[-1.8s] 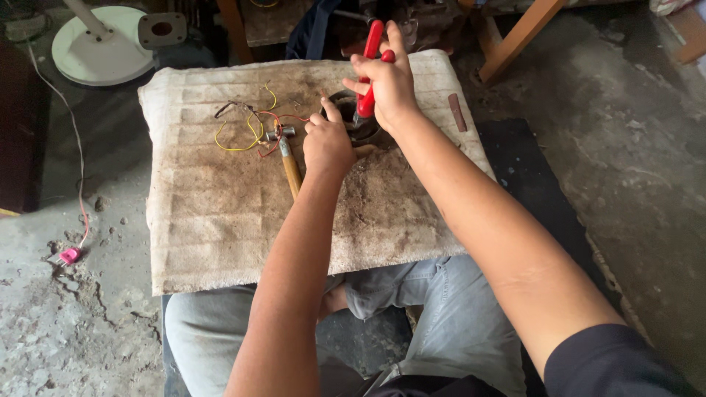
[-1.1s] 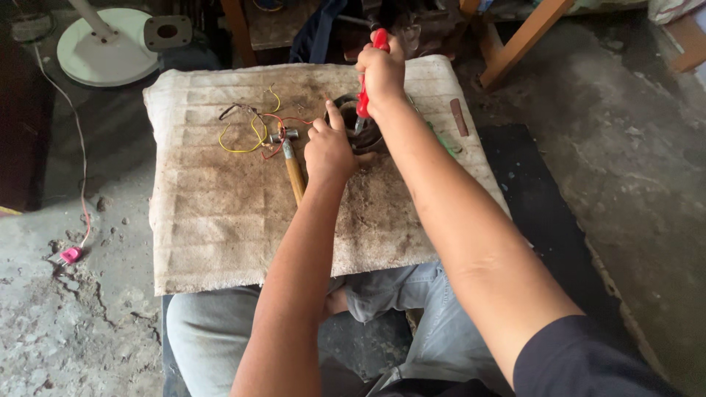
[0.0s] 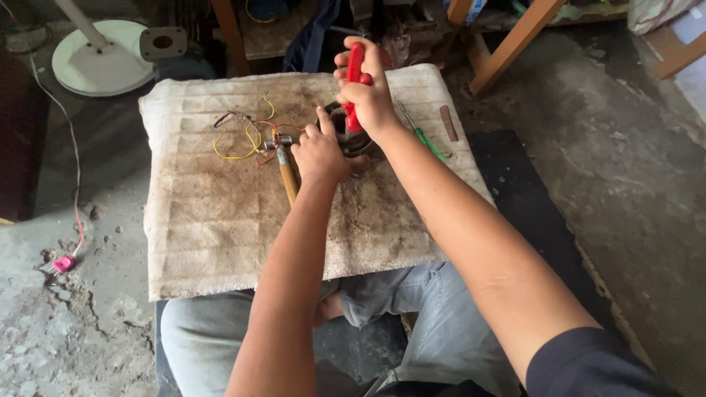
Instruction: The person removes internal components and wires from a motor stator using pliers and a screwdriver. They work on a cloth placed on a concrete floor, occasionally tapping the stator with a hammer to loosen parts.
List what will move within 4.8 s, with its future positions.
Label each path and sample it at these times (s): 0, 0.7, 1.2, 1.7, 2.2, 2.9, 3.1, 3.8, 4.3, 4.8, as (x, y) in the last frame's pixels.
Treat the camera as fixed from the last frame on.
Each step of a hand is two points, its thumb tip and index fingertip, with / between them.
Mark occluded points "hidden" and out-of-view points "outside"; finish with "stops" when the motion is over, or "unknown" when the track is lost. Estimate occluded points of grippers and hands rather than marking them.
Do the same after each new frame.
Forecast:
red-handled pliers: (352, 105) (383, 108) (380, 109) (368, 115) (414, 124) (395, 121) (394, 118) (387, 116) stops
left hand: (365, 168)/(315, 106) (367, 164)/(313, 106) (367, 163)/(313, 107) (369, 163)/(315, 105) (368, 162)/(315, 104) (372, 158)/(311, 106) (369, 146)/(312, 104) (349, 134)/(357, 127) (353, 132)/(355, 119) (344, 116)/(339, 110)
right hand: (346, 90)/(349, 44) (399, 80)/(412, 59) (397, 93)/(409, 62) (376, 97)/(386, 70) (453, 107)/(455, 105) (404, 123)/(424, 123) (399, 121)/(414, 122) (390, 139)/(392, 112) (382, 129)/(384, 113) (369, 130)/(384, 115)

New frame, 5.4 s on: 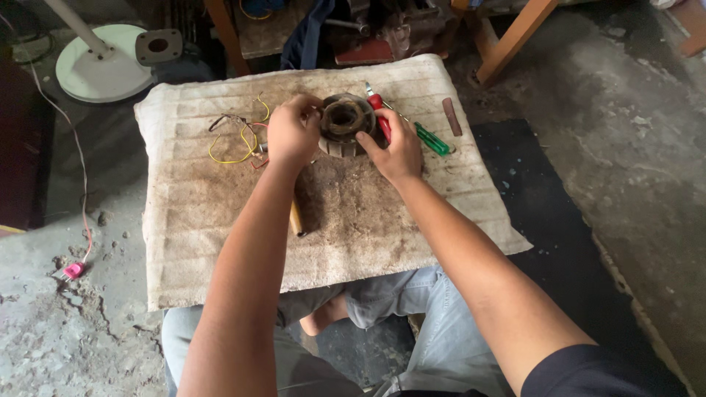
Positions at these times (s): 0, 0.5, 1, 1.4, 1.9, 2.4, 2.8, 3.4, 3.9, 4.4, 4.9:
left hand: (317, 118)/(318, 105) (335, 128)/(329, 122) (341, 135)/(341, 126) (349, 137)/(345, 125) (349, 126)/(347, 122) (350, 121)/(348, 118) (350, 119)/(347, 117) (346, 129)/(338, 124) (331, 130)/(331, 122) (343, 137)/(343, 136) (347, 132)/(342, 125)
right hand: (357, 134)/(376, 113) (360, 137)/(381, 110) (372, 133)/(379, 115) (362, 139)/(375, 117) (361, 137)/(375, 114) (360, 137)/(374, 113) (362, 135)/(374, 112) stops

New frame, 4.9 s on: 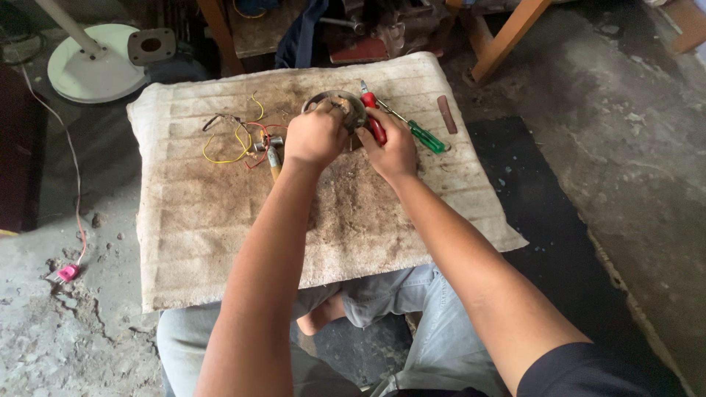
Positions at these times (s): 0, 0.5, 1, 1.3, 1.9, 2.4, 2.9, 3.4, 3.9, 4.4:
red-handled pliers: (372, 111) (379, 113) (376, 120) (374, 123) (390, 134) (381, 143) (379, 145) (381, 137) (401, 102) (387, 134)
left hand: (342, 130)/(336, 123) (338, 153)/(323, 118) (342, 152)/(330, 130) (341, 152)/(328, 128) (347, 149)/(324, 127) stops
right hand: (361, 130)/(369, 110) (383, 121)/(386, 107) (361, 150)/(379, 121) (370, 151)/(381, 140) (398, 159)/(396, 150) (386, 168)/(390, 160) (392, 167)/(393, 164) (389, 152)/(399, 139) (393, 121)/(404, 109) (407, 158)/(395, 148)

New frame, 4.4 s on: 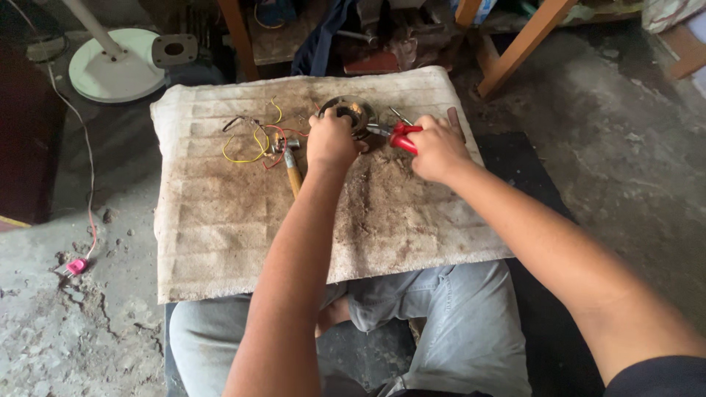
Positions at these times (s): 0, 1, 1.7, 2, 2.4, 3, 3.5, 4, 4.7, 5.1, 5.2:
red-handled pliers: (403, 137) (388, 124) (389, 129) (385, 120) (379, 116) (373, 114) (383, 114) (390, 122) (391, 133) (385, 110) (385, 110)
left hand: (363, 150)/(345, 127) (364, 151)/(346, 129) (364, 150)/(344, 128) (364, 150)/(346, 126) (365, 149)/(345, 126) (364, 150)/(343, 128) (364, 149)/(344, 127) (363, 149)/(344, 125) (367, 150)/(349, 127) (367, 132)/(348, 126) (362, 127)/(349, 123)
right hand: (422, 161)/(410, 151) (412, 136)/(412, 116) (414, 148)/(413, 139) (429, 132)/(419, 116) (412, 128)/(399, 111) (387, 116)/(392, 103) (411, 127)/(397, 96) (412, 135)/(406, 117) (385, 143)/(393, 116) (376, 147)/(379, 113) (376, 145)/(377, 115)

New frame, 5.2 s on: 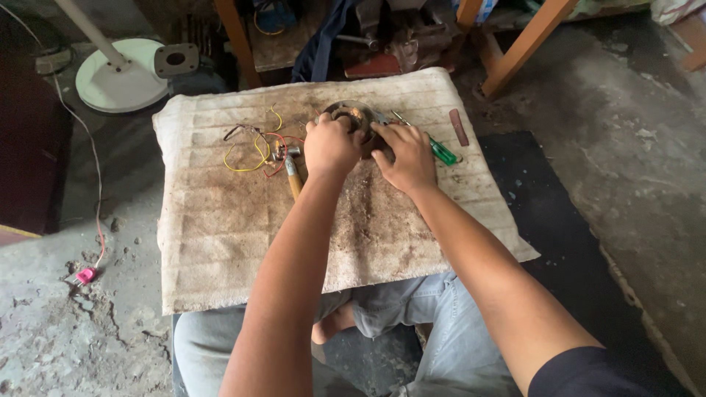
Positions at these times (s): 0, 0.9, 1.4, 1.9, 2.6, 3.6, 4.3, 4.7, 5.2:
left hand: (360, 135)/(347, 131) (351, 128)/(347, 125) (368, 144)/(360, 129) (344, 112)/(343, 117) (360, 136)/(361, 131) (364, 137)/(359, 133) (366, 134)/(360, 129) (362, 128)/(358, 126) (368, 141)/(358, 124)

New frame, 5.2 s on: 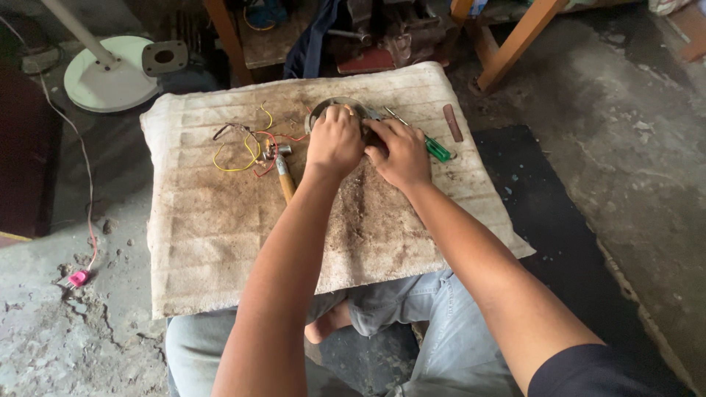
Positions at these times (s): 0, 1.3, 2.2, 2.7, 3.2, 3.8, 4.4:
left hand: (361, 138)/(350, 121) (354, 129)/(345, 130) (357, 129)/(357, 125) (362, 139)/(359, 131) (362, 128)/(359, 126) (348, 137)/(344, 133) (346, 136)/(349, 127)

